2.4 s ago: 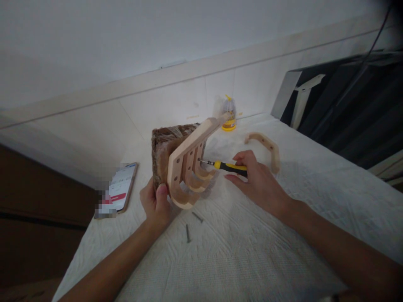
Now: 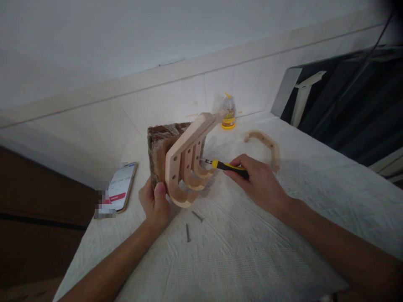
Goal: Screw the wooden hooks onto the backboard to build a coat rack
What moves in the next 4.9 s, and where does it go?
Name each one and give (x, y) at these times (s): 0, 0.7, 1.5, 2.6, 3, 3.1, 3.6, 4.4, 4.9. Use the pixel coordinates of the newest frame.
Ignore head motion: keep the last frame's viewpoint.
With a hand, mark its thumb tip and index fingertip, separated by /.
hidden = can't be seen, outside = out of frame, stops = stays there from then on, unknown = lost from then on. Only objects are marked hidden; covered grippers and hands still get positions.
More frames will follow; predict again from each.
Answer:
brown backboard with three wooden hooks: (175, 158) (178, 158) (184, 160) (179, 159) (181, 159) (182, 159) (179, 158) stops
right hand: (226, 171)/(231, 171) (230, 165)/(226, 168) (225, 173)/(225, 169) (224, 168)/(227, 179) (222, 170)/(222, 175) (221, 170)/(220, 174) (223, 171)/(222, 174) (224, 173)/(225, 171) (225, 172)/(226, 169)

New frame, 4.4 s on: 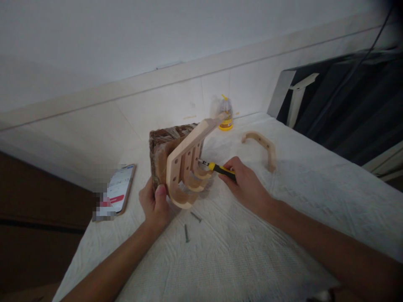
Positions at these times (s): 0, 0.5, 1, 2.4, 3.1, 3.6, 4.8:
right hand: (222, 174)/(223, 172) (222, 172)/(224, 170) (220, 174)/(223, 168) (223, 170)/(225, 172) (220, 172)/(224, 180) (222, 174)/(225, 172) (221, 176)/(224, 172)

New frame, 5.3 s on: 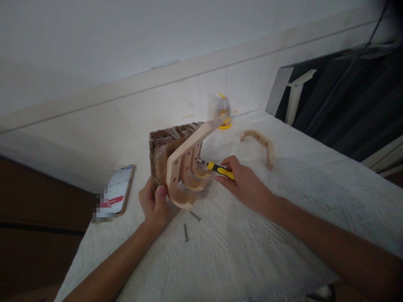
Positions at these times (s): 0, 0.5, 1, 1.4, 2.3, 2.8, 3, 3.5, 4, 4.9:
right hand: (217, 174)/(220, 171) (218, 173)/(220, 174) (220, 172)/(226, 178) (220, 174)/(223, 170) (218, 173)/(221, 175) (219, 173)/(223, 177) (220, 173)/(222, 171) (219, 172)/(222, 175) (221, 170)/(222, 175) (218, 175)/(222, 168)

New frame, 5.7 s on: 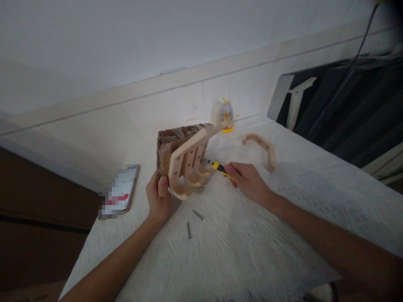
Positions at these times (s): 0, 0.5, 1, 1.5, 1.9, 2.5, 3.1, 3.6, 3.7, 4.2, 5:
brown backboard with three wooden hooks: (183, 157) (190, 152) (194, 164) (194, 166) (194, 165) (195, 167) (198, 168) (201, 170) (200, 171) (201, 171) (204, 179)
yellow and black screwdriver: (222, 169) (251, 146) (238, 150) (236, 159) (249, 163) stops
curved wooden hook: (265, 143) (265, 143) (265, 143) (265, 143) (265, 143) (271, 123) (243, 166) (238, 160) (240, 162) (234, 163) (235, 172)
left hand: (164, 174)/(169, 184) (162, 164)/(174, 162) (182, 176)/(181, 169) (187, 178)/(185, 169) (186, 177)/(184, 169) (186, 177)/(185, 170) (187, 182)/(187, 172) (187, 183)/(188, 172) (187, 184)/(189, 173) (189, 185)/(189, 173) (185, 186)/(177, 170)
right hand: (224, 166)/(229, 180) (229, 155)/(240, 159) (226, 158)/(237, 163) (236, 161)/(235, 155) (248, 156)/(247, 152) (276, 135)/(289, 128) (246, 140)/(253, 138) (228, 135)/(228, 133) (228, 133)/(227, 135) (225, 136)/(228, 138) (221, 140)/(223, 142)

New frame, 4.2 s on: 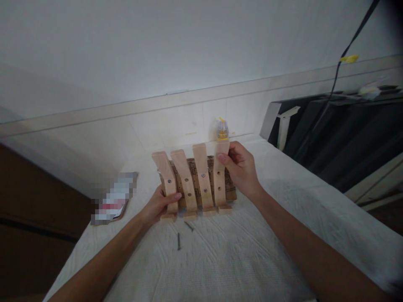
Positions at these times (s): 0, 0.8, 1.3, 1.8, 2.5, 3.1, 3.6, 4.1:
brown backboard with three wooden hooks: (196, 184) (197, 191) (200, 201) (200, 204) (176, 212) (226, 234) (232, 240) (232, 240)
curved wooden hook: (220, 180) (229, 190) (213, 179) (206, 178) (235, 192) (250, 199) (265, 205) (245, 203)
left hand: (183, 195)/(185, 184) (180, 196)/(173, 181) (181, 182)/(181, 174) (186, 173)/(184, 171) (144, 193)/(143, 193) (206, 269)/(199, 253) (170, 204)/(169, 198) (226, 175)/(224, 174)
right hand: (218, 154)/(220, 156) (214, 156)/(216, 158) (210, 160)/(214, 165) (207, 163)/(210, 166) (223, 156)/(221, 167) unknown

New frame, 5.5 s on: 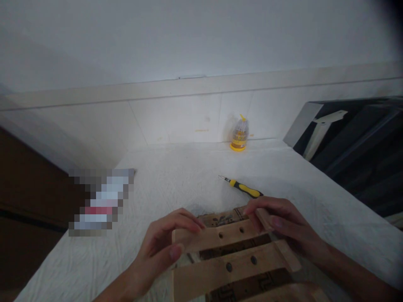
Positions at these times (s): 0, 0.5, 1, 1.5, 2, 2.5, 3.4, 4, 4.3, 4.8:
left hand: (185, 246)/(202, 236) (184, 241)/(198, 236) (184, 244)/(197, 238) (183, 240)/(195, 236) (184, 240)/(197, 236) (185, 244)/(200, 231) (184, 219)/(177, 219) (182, 299)/(191, 281) (197, 287)/(210, 296) (171, 272)/(185, 268)
right hand: (266, 218)/(247, 214) (262, 218)/(245, 213) (262, 221)/(247, 222) (263, 213)/(245, 222) (257, 206)/(245, 217) (260, 207)/(244, 213) (268, 187)/(257, 199) (264, 195)/(254, 200) (264, 193)/(254, 197) (263, 192)/(255, 197)

